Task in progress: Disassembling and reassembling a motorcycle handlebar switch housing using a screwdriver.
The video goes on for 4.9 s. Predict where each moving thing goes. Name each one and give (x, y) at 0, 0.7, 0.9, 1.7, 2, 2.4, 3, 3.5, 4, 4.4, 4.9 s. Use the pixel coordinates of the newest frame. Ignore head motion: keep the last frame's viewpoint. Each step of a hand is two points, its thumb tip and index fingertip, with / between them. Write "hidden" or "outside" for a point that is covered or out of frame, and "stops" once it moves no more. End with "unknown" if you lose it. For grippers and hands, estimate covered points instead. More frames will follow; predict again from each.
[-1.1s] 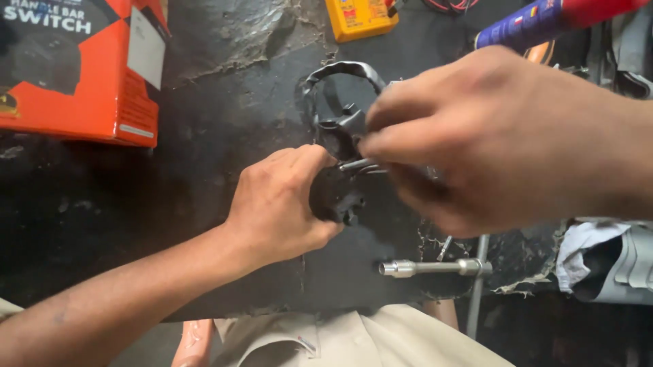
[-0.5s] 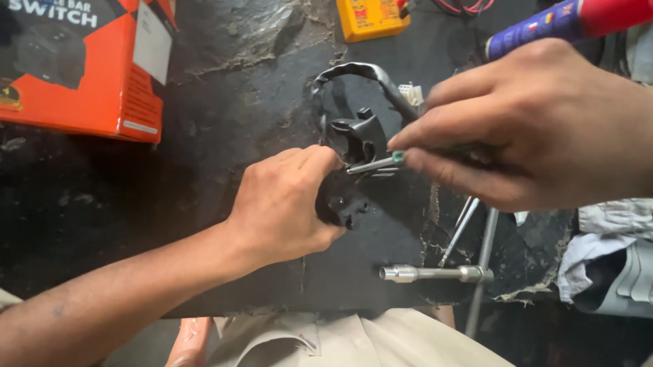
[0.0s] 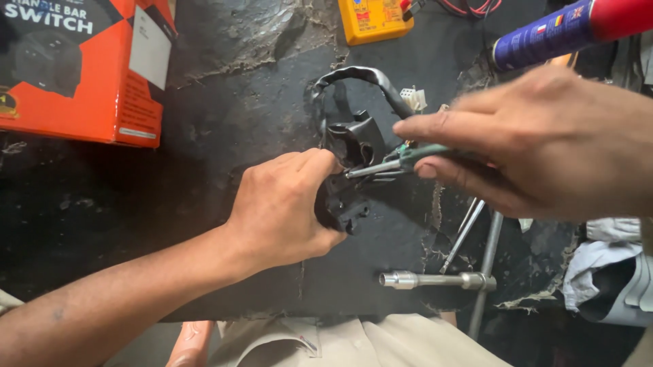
green-handled screwdriver: (406, 160) (396, 167) (402, 165) (403, 167) (409, 164) (390, 171) (409, 228) (373, 185) (406, 209) (429, 204) (439, 195)
black handlebar switch housing with cable: (342, 173) (342, 175) (342, 175) (342, 176) (341, 175) (341, 177) (347, 182) (346, 187) stops
black plastic switch cover: (344, 203) (343, 204) (344, 204) (344, 205) (343, 204) (343, 205) (351, 207) (346, 209) (349, 211) (353, 208) (356, 210)
right hand: (442, 177)/(409, 140) (445, 182)/(401, 155) (449, 177)/(407, 147) (446, 190)/(404, 147) (446, 186)/(414, 142) (443, 178)/(412, 142) (386, 209)/(391, 190) (366, 187)/(374, 184) (405, 203)/(415, 194) (428, 227)/(440, 202) (385, 229)/(371, 210)

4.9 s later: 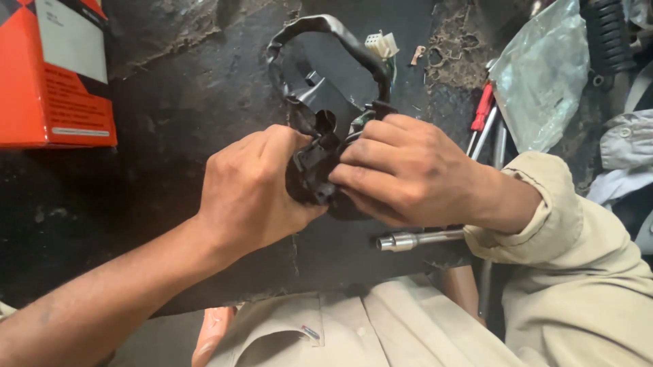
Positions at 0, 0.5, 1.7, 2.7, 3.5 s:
green-handled screwdriver: (406, 145) (413, 128) stops
black plastic switch cover: (323, 175) (388, 153) hidden hidden hidden
right hand: (360, 192)/(337, 173) (376, 195)/(398, 155) (331, 207)/(344, 163) (335, 210)/(348, 164) (333, 220)/(353, 158)

